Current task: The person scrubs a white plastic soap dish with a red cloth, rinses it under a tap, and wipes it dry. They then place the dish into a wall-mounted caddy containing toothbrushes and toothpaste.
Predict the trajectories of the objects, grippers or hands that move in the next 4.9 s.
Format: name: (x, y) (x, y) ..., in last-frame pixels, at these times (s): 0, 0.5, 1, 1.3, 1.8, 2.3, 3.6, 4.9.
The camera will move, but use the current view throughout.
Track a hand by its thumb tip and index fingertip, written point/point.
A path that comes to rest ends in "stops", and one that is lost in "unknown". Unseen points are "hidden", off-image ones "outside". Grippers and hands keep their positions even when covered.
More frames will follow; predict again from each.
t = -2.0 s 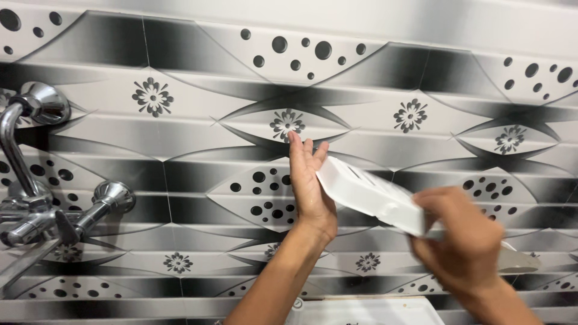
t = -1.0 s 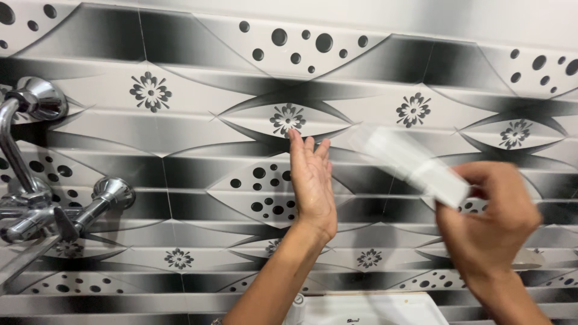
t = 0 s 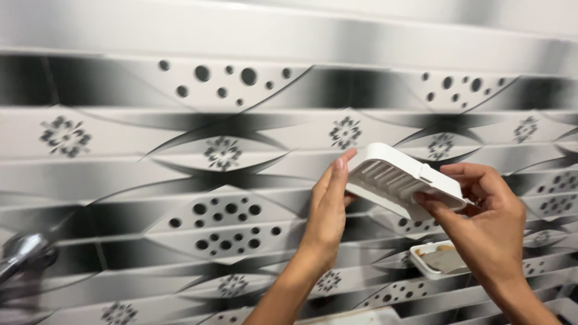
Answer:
white slotted soap dish: (404, 181) (460, 188) (504, 185) (545, 165) outside outside outside outside
left hand: (337, 160)/(358, 152) (390, 168)/(420, 180) (430, 166)/(457, 168) (468, 150)/(481, 138) (540, 139)/(558, 119) outside outside outside
right hand: (424, 196)/(443, 170) (487, 204)/(532, 181) (531, 230)/outside (573, 218)/outside outside outside outside outside

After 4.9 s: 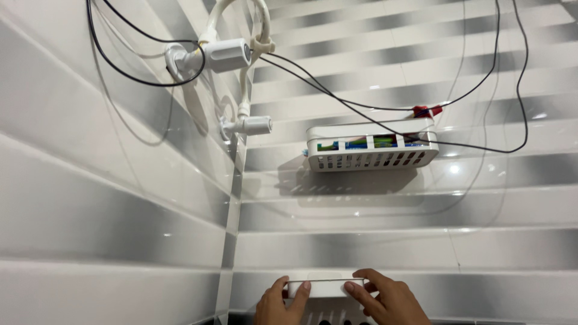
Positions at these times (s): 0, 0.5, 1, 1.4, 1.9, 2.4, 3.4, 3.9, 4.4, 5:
white toothbrush caddy: (371, 145) (371, 145) (371, 145) (371, 145) (371, 145) (359, 144) (362, 141) (363, 121) (358, 135) (348, 171)
left hand: (307, 284)/(285, 282) (302, 279)/(288, 278) (300, 279)/(284, 275) (297, 278)/(280, 273) (318, 215)/(291, 210) (328, 144)/(297, 146) (323, 137)/(317, 139) (323, 115)/(314, 117) (319, 125)/(310, 126) (309, 158)/(293, 156)
right hand: (346, 282)/(356, 280) (350, 277)/(356, 281) (350, 281)/(355, 282) (350, 281)/(357, 275) (400, 198)/(401, 205) (424, 137)/(418, 154) (428, 119)/(413, 137) (432, 104)/(413, 122) (431, 117)/(414, 140) (425, 152)/(401, 173)

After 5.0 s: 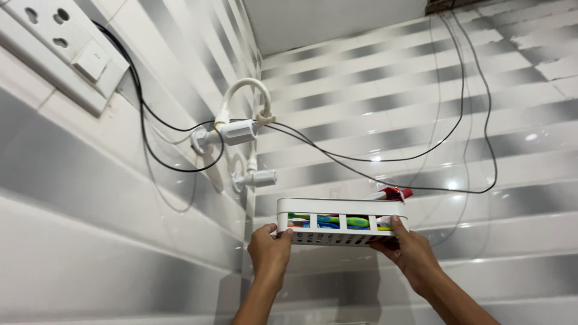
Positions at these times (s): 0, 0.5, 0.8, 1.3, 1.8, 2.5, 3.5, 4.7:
white toothbrush caddy: (340, 221) (354, 253) (365, 280) outside outside hidden hidden hidden
left hand: (290, 231)/(278, 227) (292, 277)/(277, 265) (297, 314)/(266, 291) outside unknown
right hand: (396, 216)/(380, 233) (437, 232)/(409, 242) (454, 257)/(421, 266) (465, 288)/(419, 299) outside outside unknown

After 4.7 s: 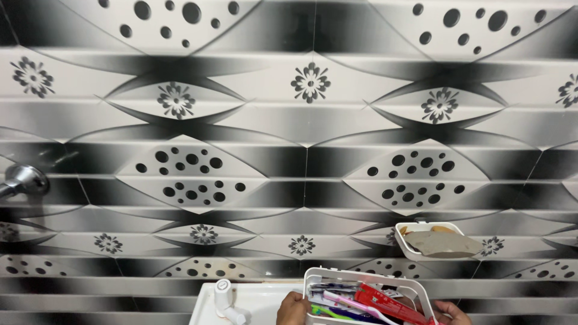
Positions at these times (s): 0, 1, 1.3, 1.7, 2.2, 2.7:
white toothbrush caddy: (368, 301) (364, 299) (365, 306) (380, 323) outside outside
left hand: (308, 303)/(305, 302) (314, 294)/(306, 298) (312, 296)/(301, 299) (326, 290)/(317, 286) (344, 310)/(339, 301) outside
right hand: (436, 293)/(423, 292) (431, 280)/(416, 293) (447, 289)/(438, 288) (463, 292)/(448, 289) (350, 289)/(345, 285) outside

